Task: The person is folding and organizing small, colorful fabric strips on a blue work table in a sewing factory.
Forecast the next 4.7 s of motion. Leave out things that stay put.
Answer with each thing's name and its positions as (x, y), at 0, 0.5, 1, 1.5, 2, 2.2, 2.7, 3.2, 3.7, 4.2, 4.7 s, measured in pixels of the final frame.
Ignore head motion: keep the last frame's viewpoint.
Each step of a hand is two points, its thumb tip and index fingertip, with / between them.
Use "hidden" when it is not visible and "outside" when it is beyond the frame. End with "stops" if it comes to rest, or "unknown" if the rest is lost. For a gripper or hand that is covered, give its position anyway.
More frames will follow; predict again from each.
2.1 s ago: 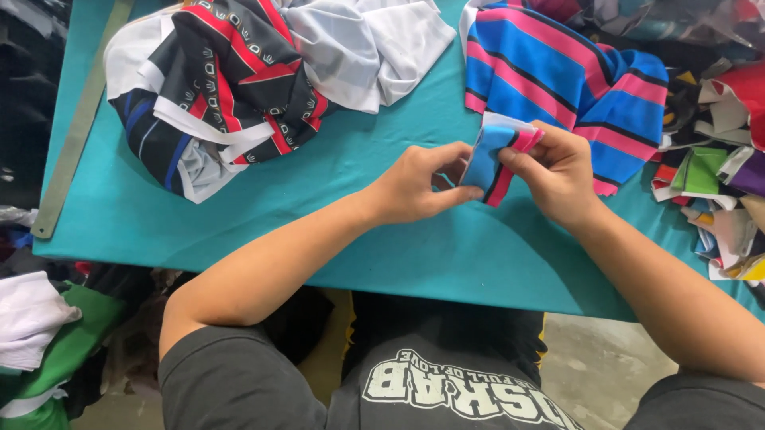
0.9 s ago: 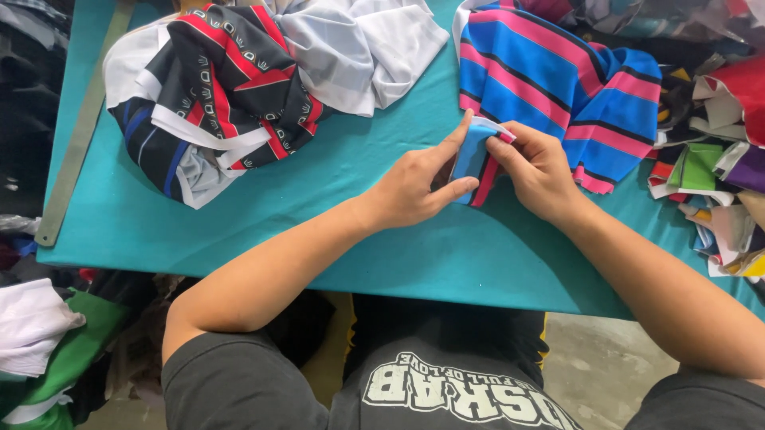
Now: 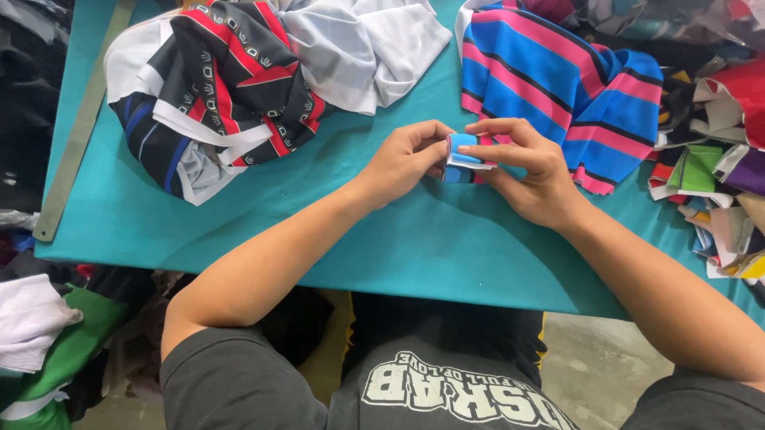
left hand: (453, 143)/(463, 147) (449, 134)/(461, 140) (461, 150)/(464, 136) (464, 161)/(466, 143) (467, 176)/(470, 139) (470, 168)/(469, 140) (461, 162)/(460, 150) (449, 162)/(461, 145) (454, 170)/(465, 144) (467, 171)/(468, 150) (468, 166)/(445, 171)
right hand: (477, 161)/(463, 148) (472, 175)/(458, 158) (471, 174)/(480, 128) (466, 175)/(466, 143) (475, 163)/(475, 150) (478, 158)/(477, 145) (481, 166)/(474, 146) (486, 165)/(466, 155) (478, 179)/(468, 139) (476, 172)/(476, 149) (472, 178)/(466, 160)

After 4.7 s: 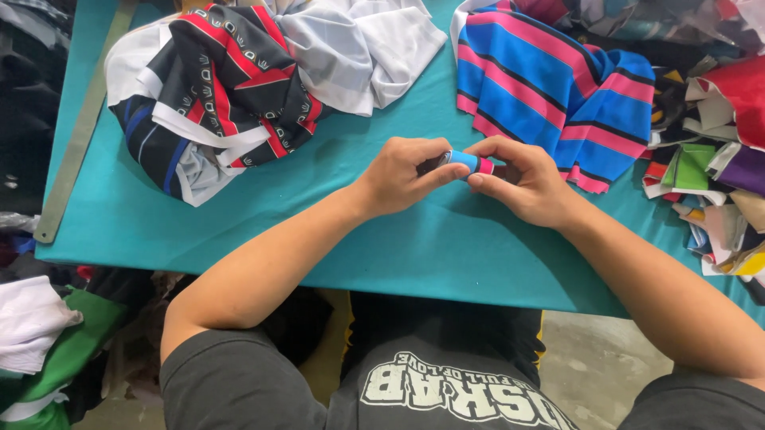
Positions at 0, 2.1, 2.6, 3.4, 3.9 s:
small blue and pink fabric strip: (469, 162) (700, 21) hidden hidden hidden
left hand: (463, 166)/(441, 171) (637, 24)/outside unknown
right hand: (467, 178)/(461, 160) (730, 4)/(752, 27) unknown

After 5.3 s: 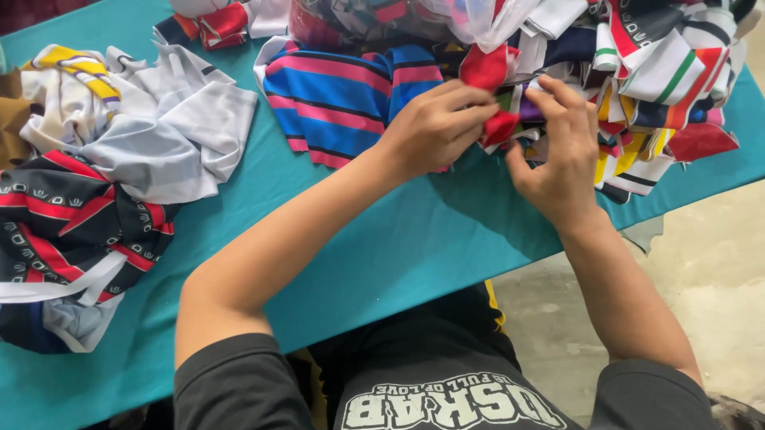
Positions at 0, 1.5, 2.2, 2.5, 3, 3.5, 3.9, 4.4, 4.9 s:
red fabric strip with white backing: (490, 96) (269, 238) (283, 226) (263, 222) (245, 220) (241, 222) (249, 227) (246, 216) (227, 231)
large blue and pink striped cloth: (353, 102) (328, 120) (290, 118) stops
left hand: (485, 118)/(494, 111) (272, 188)/(249, 203) (299, 204)/(284, 199) (289, 200)/(280, 195) (279, 221)/(276, 208) (291, 212)/(268, 172) (276, 194)/(278, 173) (267, 184)/(267, 173) (247, 195)/(264, 188)
right hand: (519, 136)/(531, 95) (351, 136)/(345, 80) (337, 160)/(310, 127) (311, 207)/(302, 191) (323, 198)/(288, 168) (321, 187)/(283, 136) (325, 200)/(287, 142) (326, 199)/(295, 154) (304, 219)/(284, 189)

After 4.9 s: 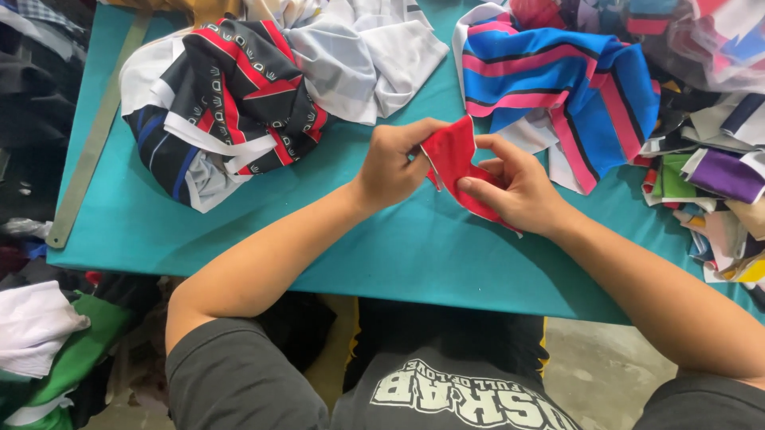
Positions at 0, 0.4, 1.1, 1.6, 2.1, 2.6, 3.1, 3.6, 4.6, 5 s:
red fabric strip with white backing: (455, 161) (458, 165) (487, 150) (464, 155) (466, 162) (476, 188) (472, 194) (456, 169) stops
left hand: (437, 137)/(464, 138) (418, 136)/(454, 128) (452, 164)/(464, 103) (419, 106)/(437, 100) (432, 120)/(437, 84) (455, 176)/(452, 182) (466, 178)/(483, 148) (446, 147)/(455, 147) (436, 178)/(440, 182) (437, 217)/(453, 198)
right hand: (462, 184)/(455, 148) (457, 173)/(466, 190) (503, 137)/(505, 163) (470, 163)/(474, 170) (477, 169)/(475, 177) (473, 173)/(474, 182) (471, 182)/(470, 179) (477, 154)/(473, 156) (491, 142)/(496, 117) (490, 143)/(493, 117)

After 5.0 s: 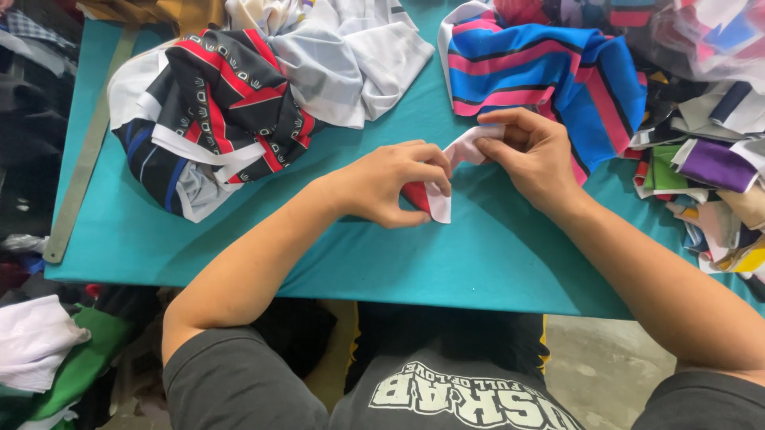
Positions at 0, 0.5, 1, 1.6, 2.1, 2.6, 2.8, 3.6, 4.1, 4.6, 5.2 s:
red fabric strip with white backing: (447, 170) (430, 155) (435, 128) (460, 185) (440, 183) (439, 194) (440, 193) (440, 192) (438, 188) (437, 186) (458, 147)
left hand: (426, 218)/(441, 198) (417, 125)/(424, 126) (340, 77)/(340, 77) (452, 175)/(452, 177) (445, 162)/(455, 149) (455, 175)/(455, 171) (458, 177)/(459, 173) (451, 174)/(444, 164) (450, 166)/(438, 163) (453, 168)/(441, 167) (434, 154)/(419, 168)
right hand: (477, 141)/(478, 115) (492, 126)/(487, 108) (540, 96)/(543, 85) (488, 173)/(477, 130) (468, 158)/(462, 137) (464, 163)/(455, 140) (465, 165)/(453, 142) (465, 157)/(458, 137) (452, 177)/(458, 168) (452, 177)/(457, 181) (519, 112)/(515, 126)

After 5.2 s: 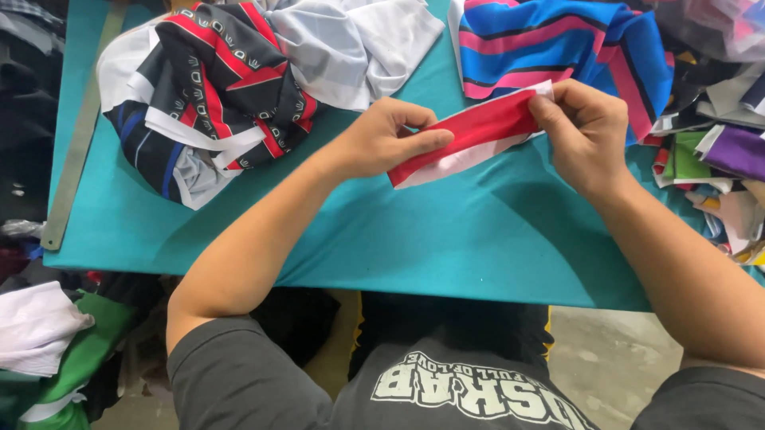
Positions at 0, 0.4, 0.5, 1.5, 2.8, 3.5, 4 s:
red fabric strip with white backing: (472, 133) (477, 125) (472, 136) (474, 156) (449, 164) (458, 162) (454, 169)
left hand: (447, 140)/(430, 155) (422, 145)/(419, 146) (426, 150)/(424, 150) (426, 164)/(419, 151) (435, 132)/(432, 130) (435, 157)/(437, 149) (448, 168)/(456, 149)
right hand: (538, 94)/(533, 110) (541, 96)/(539, 107) (540, 108)/(539, 122) (534, 133)/(534, 142) (470, 148)/(467, 150) (493, 146)/(503, 152) (474, 161)/(474, 155)

